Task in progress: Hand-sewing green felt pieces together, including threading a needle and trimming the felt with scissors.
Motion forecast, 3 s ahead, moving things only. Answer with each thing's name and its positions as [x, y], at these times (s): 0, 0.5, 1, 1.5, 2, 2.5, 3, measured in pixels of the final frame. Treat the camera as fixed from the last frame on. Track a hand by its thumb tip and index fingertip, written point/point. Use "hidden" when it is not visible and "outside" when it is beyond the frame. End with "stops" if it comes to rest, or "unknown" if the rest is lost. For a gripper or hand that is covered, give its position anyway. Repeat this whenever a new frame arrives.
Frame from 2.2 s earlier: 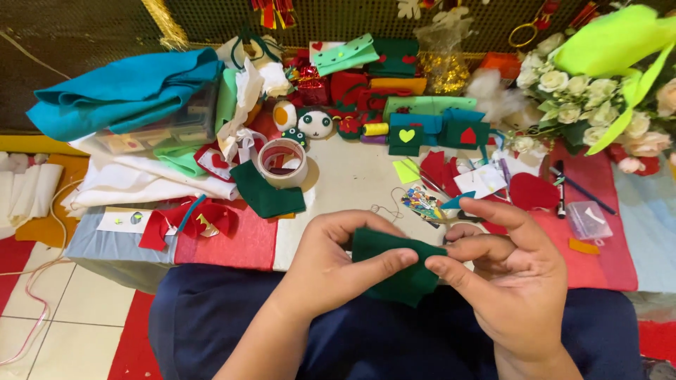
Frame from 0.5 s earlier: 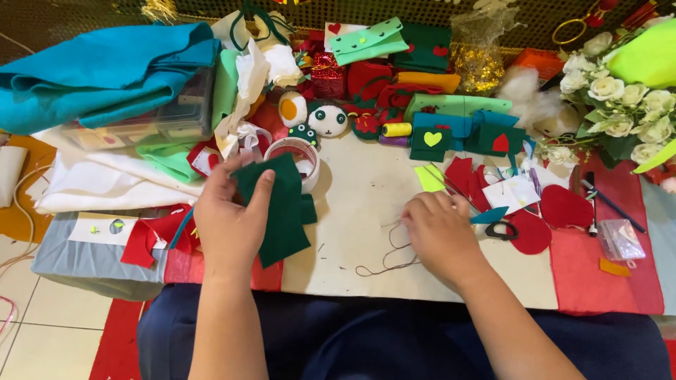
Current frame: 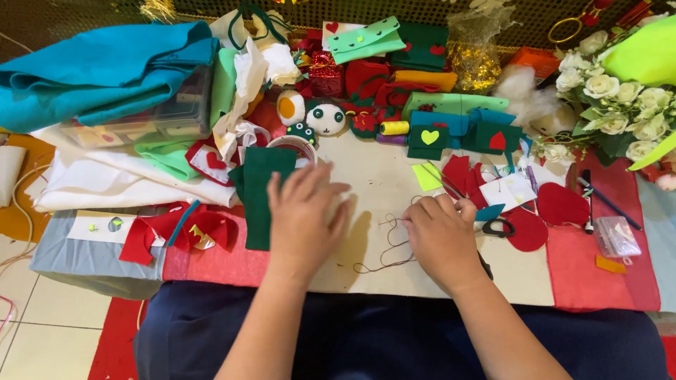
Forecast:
dark thread with needle: [389, 248] [389, 248] [384, 252] [390, 250] [395, 255] [415, 272] [464, 271]
left hand: [347, 202]/[343, 189] [373, 224]/[374, 222] [378, 224]/[376, 220] [384, 218]/[382, 213] [381, 218]/[383, 216] [401, 244]/[400, 238] [434, 261]/[435, 251]
right hand: [406, 221]/[407, 216] [394, 233]/[396, 217] [399, 224]/[399, 219] [421, 227]/[419, 214] [412, 238]/[411, 199] [415, 258]/[413, 226] [488, 230]/[478, 178]

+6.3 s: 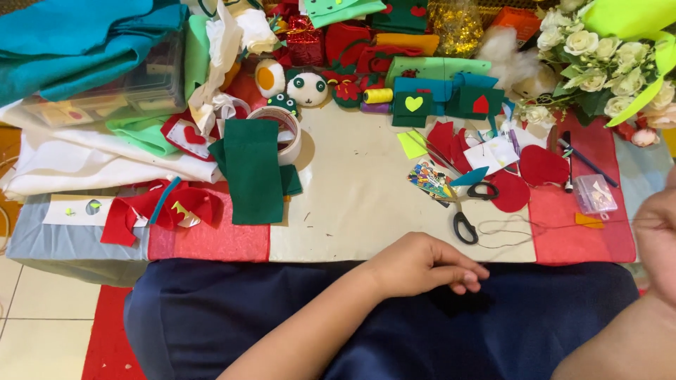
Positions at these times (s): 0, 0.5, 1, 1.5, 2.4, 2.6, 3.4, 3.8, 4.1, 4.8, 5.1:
dark thread with needle: [518, 232] [434, 208] [389, 193] [374, 156] [379, 169] [377, 169] [373, 204] [369, 208] [376, 214] [399, 211] [405, 212]
left hand: [468, 279]/[480, 278] [335, 216]/[342, 222] [233, 190]/[246, 189] [152, 157]/[160, 155] [119, 156]/[129, 153] [118, 157]/[130, 154] [337, 249]/[346, 247] [362, 275]/[377, 269] [377, 266]/[393, 265] [397, 256]/[400, 255] [365, 212]/[373, 214]

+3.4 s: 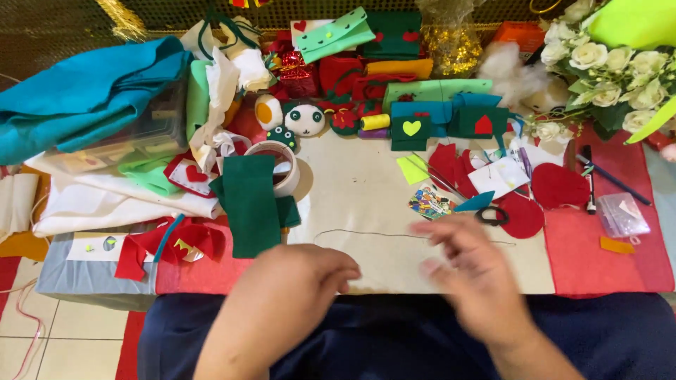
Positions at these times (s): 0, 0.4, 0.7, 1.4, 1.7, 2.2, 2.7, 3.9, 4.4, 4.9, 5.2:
dark thread with needle: [375, 233] [371, 237] [377, 244] [401, 240] [408, 241] [409, 241] [409, 241] [415, 262] [412, 259] [408, 251] [411, 242]
left hand: [339, 281]/[349, 277] [362, 309]/[377, 303] [377, 300]/[394, 298] [397, 289]/[400, 288] [368, 240]/[377, 242] [360, 233]/[374, 232] [353, 235]/[363, 233] [405, 266]/[388, 266] [396, 265]/[371, 271] [387, 261]/[366, 263] [377, 248]/[356, 227]
right hand: [441, 272]/[422, 229] [391, 302]/[388, 294] [424, 285]/[418, 276] [457, 276]/[452, 264] [414, 288]/[412, 274] [403, 295]/[400, 284] [403, 295]/[400, 285] [423, 277]/[421, 266] [430, 266]/[427, 254] [428, 258]/[426, 247] [448, 252]/[451, 240]

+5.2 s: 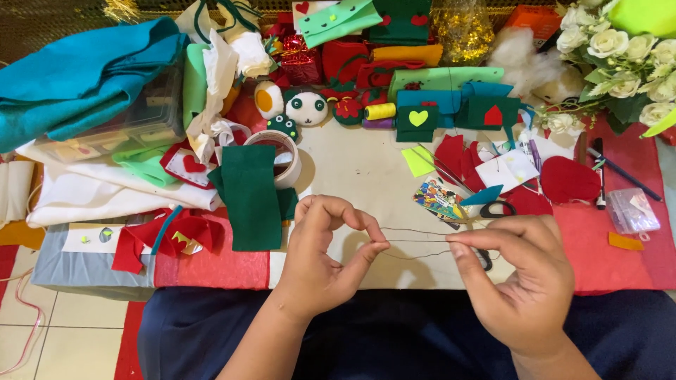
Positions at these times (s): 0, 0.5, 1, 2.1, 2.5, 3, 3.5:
dark thread with needle: [415, 242] [425, 251] [397, 252] [412, 256] [408, 250] [410, 238] [417, 236]
left hand: [379, 248]/[357, 226] [388, 262]/[401, 263] [379, 262]/[377, 249] [400, 266]/[374, 269] [396, 261]/[365, 260] [367, 241]/[343, 210] [354, 242]/[363, 240]
right hand: [455, 251]/[457, 239] [460, 257]/[461, 247] [419, 272]/[413, 259] [429, 264]/[426, 252] [426, 261]/[423, 250] [454, 252]/[453, 239] [469, 247]/[470, 227]

